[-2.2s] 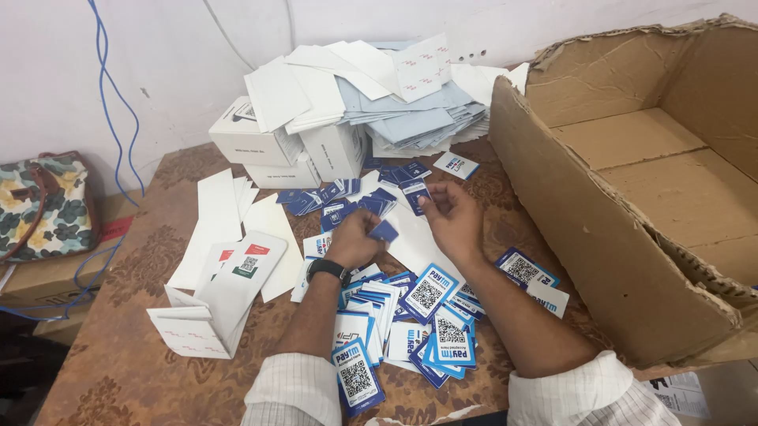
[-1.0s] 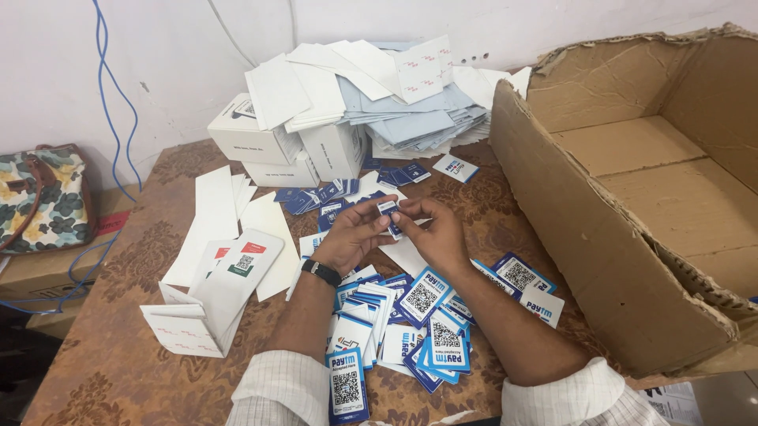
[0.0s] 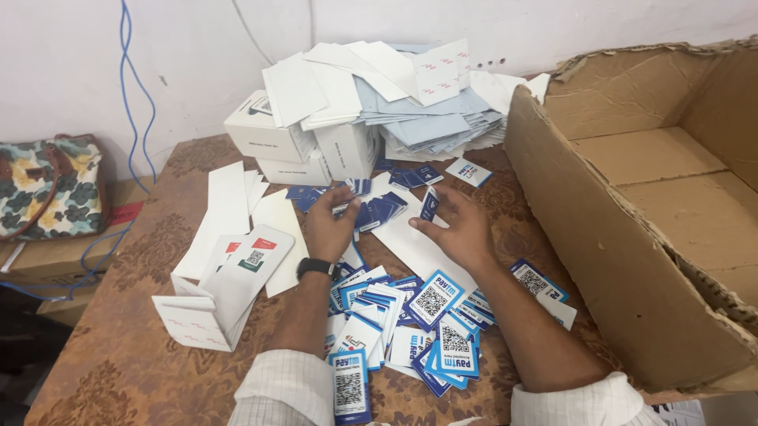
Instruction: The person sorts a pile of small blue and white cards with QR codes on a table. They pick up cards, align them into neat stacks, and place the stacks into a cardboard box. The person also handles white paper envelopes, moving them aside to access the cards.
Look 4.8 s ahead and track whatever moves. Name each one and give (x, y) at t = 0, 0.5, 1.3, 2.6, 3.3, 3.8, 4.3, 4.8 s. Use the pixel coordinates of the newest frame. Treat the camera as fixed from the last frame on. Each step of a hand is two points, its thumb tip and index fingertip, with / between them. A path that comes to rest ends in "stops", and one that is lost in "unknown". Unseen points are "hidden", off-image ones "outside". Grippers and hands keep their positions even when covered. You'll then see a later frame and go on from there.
stack of small blue cards: (429, 206) (423, 215) (414, 225) (399, 228) (397, 231) (394, 233) (397, 237) (401, 219)
left hand: (357, 201)/(349, 189) (376, 232)/(368, 204) (382, 234)/(359, 206) (388, 214)/(390, 205) (357, 188)/(398, 200) (361, 185)/(396, 203) (359, 187)/(397, 201) (354, 191)/(379, 205)
right hand: (412, 225)/(435, 189) (405, 236)/(422, 194) (400, 248)/(414, 206) (389, 251)/(397, 201) (385, 253)/(401, 207) (380, 254)/(395, 210) (386, 262)/(392, 213) (391, 240)/(405, 199)

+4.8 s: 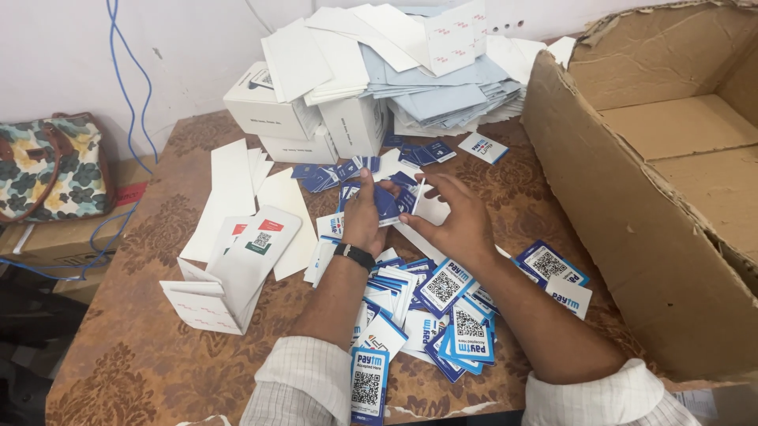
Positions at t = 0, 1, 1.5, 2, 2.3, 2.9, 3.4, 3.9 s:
left hand: (363, 169)/(389, 184) (403, 177)/(410, 175) (384, 173)/(421, 180) (391, 176)/(426, 181) (380, 171)/(423, 174) (375, 167)/(423, 186) (384, 173)/(422, 190) (388, 173)/(426, 195)
right hand: (402, 222)/(418, 177) (408, 232)/(415, 186) (406, 231)/(414, 187) (409, 237)/(410, 188) (404, 229)/(422, 187) stops

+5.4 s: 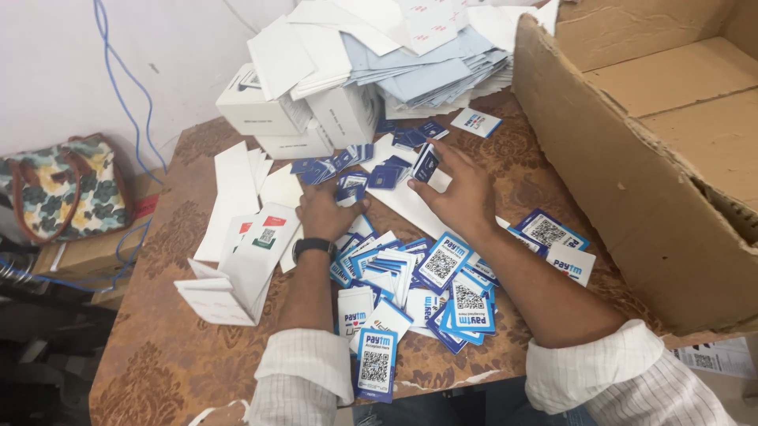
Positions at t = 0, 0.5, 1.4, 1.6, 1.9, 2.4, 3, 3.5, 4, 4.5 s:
stack of small blue cards: (425, 163) (423, 167) (406, 180) (403, 180) (404, 187) (439, 155) (405, 194) (405, 183) (403, 188) (398, 197)
small blue card: (347, 194) (343, 185) (399, 181) hidden hidden hidden hidden hidden hidden hidden
small blue card: (384, 178) (384, 178) hidden hidden hidden (406, 193) (386, 177) (393, 179) hidden hidden
small Paytm QR card: hidden (360, 193) (324, 202) stops
left hand: (368, 204)/(345, 181) (361, 201)/(341, 172) (396, 189)/(406, 179) (394, 199)/(400, 172) (391, 190)/(401, 173) (398, 208)/(401, 185) (395, 184)/(395, 172) (386, 175)/(410, 174) (393, 176)/(415, 185) (397, 188)/(406, 185)
right hand: (412, 186)/(430, 139) (410, 189)/(427, 139) (406, 205)/(404, 155) (400, 201)/(400, 147) (404, 207)/(397, 161) (424, 175)/(446, 136) (408, 209)/(393, 169) (408, 205)/(407, 155) (401, 214)/(399, 158) (404, 223)/(392, 172)

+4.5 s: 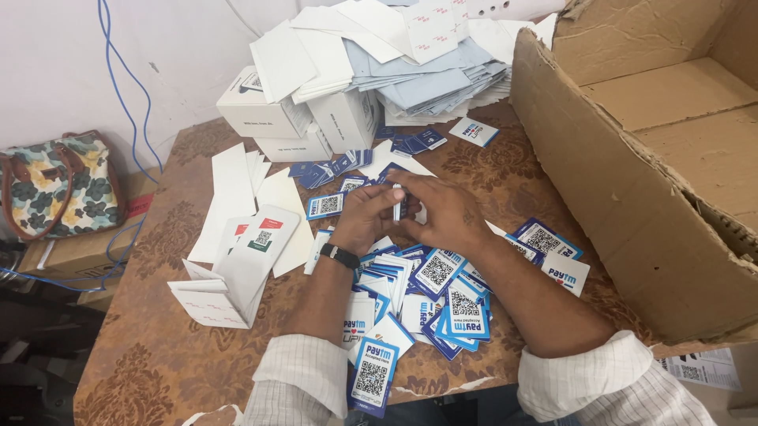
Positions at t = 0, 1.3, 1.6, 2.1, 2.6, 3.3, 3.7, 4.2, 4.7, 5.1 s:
stack of small blue cards: (398, 202) (410, 187) (416, 185) (411, 188) (427, 177) (407, 191) (409, 197) (407, 200) (410, 192) (408, 191)
small blue card: hidden hidden (390, 177) (390, 177) (390, 197) (393, 183) (399, 195) hidden hidden hidden
left hand: (398, 193)/(406, 191) (401, 190)/(397, 190) (404, 193)/(409, 190) (398, 183)/(396, 196) (396, 213)/(381, 187) (400, 200)/(402, 195) (396, 195)/(402, 186) (406, 201)/(411, 192) (403, 188)/(405, 178) (399, 188)/(400, 176)
right hand: (404, 229)/(393, 178) (411, 208)/(406, 163) (415, 205)/(415, 162) (409, 212)/(410, 167) (416, 197)/(425, 156) (418, 212)/(399, 166) (409, 219)/(403, 175) (408, 222)/(402, 179) (403, 222)/(402, 169) (399, 221)/(404, 156)

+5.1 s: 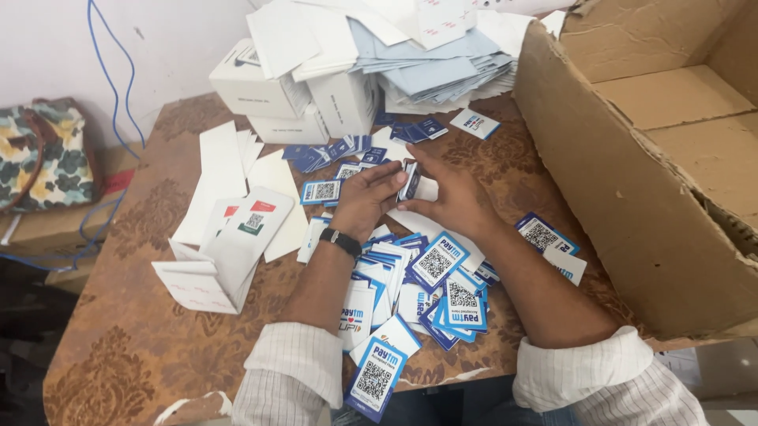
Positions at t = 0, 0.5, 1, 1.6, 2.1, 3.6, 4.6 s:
stack of small blue cards: (409, 181) (410, 185) (422, 172) (436, 160) (426, 171) (426, 164) (423, 171)
small Paytm QR card: (320, 191) (320, 191) (320, 191) (320, 191) (320, 191) (356, 193) (328, 197)
left hand: (400, 177)/(400, 166) (405, 178)/(408, 170) (391, 165)/(393, 155) (405, 209)/(397, 180) (404, 195)/(397, 181) (358, 164)/(350, 156) (323, 180)/(318, 164)
right hand: (399, 210)/(409, 144) (408, 209)/(409, 162) (412, 195)/(423, 148) (418, 182)/(437, 136) (416, 194)/(422, 147) (409, 186)/(424, 144) (410, 193)/(424, 148)

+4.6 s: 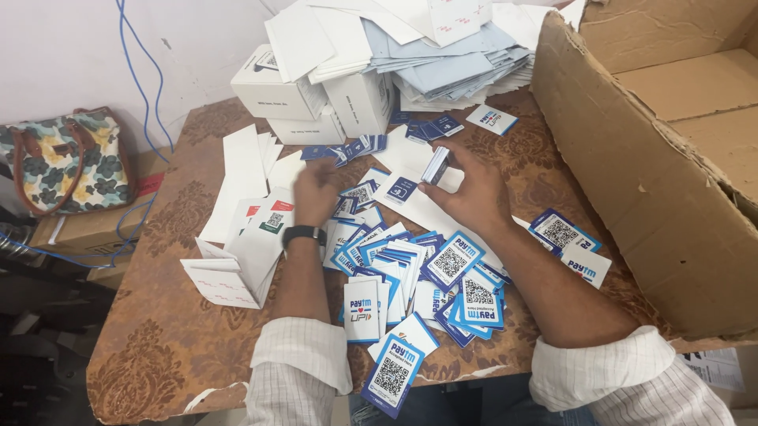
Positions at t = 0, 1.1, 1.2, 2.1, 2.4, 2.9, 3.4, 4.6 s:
stack of small blue cards: (436, 166) (432, 165) (433, 166) (426, 176) (425, 175) (422, 180) (421, 181) (407, 196)
small blue card: (402, 189) (389, 192) (386, 193) (414, 165) hidden hidden hidden hidden
few small blue cards: hidden (315, 152) (315, 152) (315, 152) (315, 152) (315, 152) (326, 152) (404, 195)
left hand: (339, 179)/(334, 162) (390, 203)/(386, 188) (387, 204)/(377, 181) (415, 172)/(409, 177) (415, 177)/(414, 181) (412, 184)/(415, 174) (330, 157)/(310, 146) (393, 206)/(404, 199)
right hand: (423, 188)/(436, 143) (420, 188)/(432, 143) (418, 189)/(431, 143) (418, 197)/(424, 156) (419, 198)/(422, 151) (418, 205)/(416, 158) (416, 201)/(417, 160) (413, 219)/(405, 168)

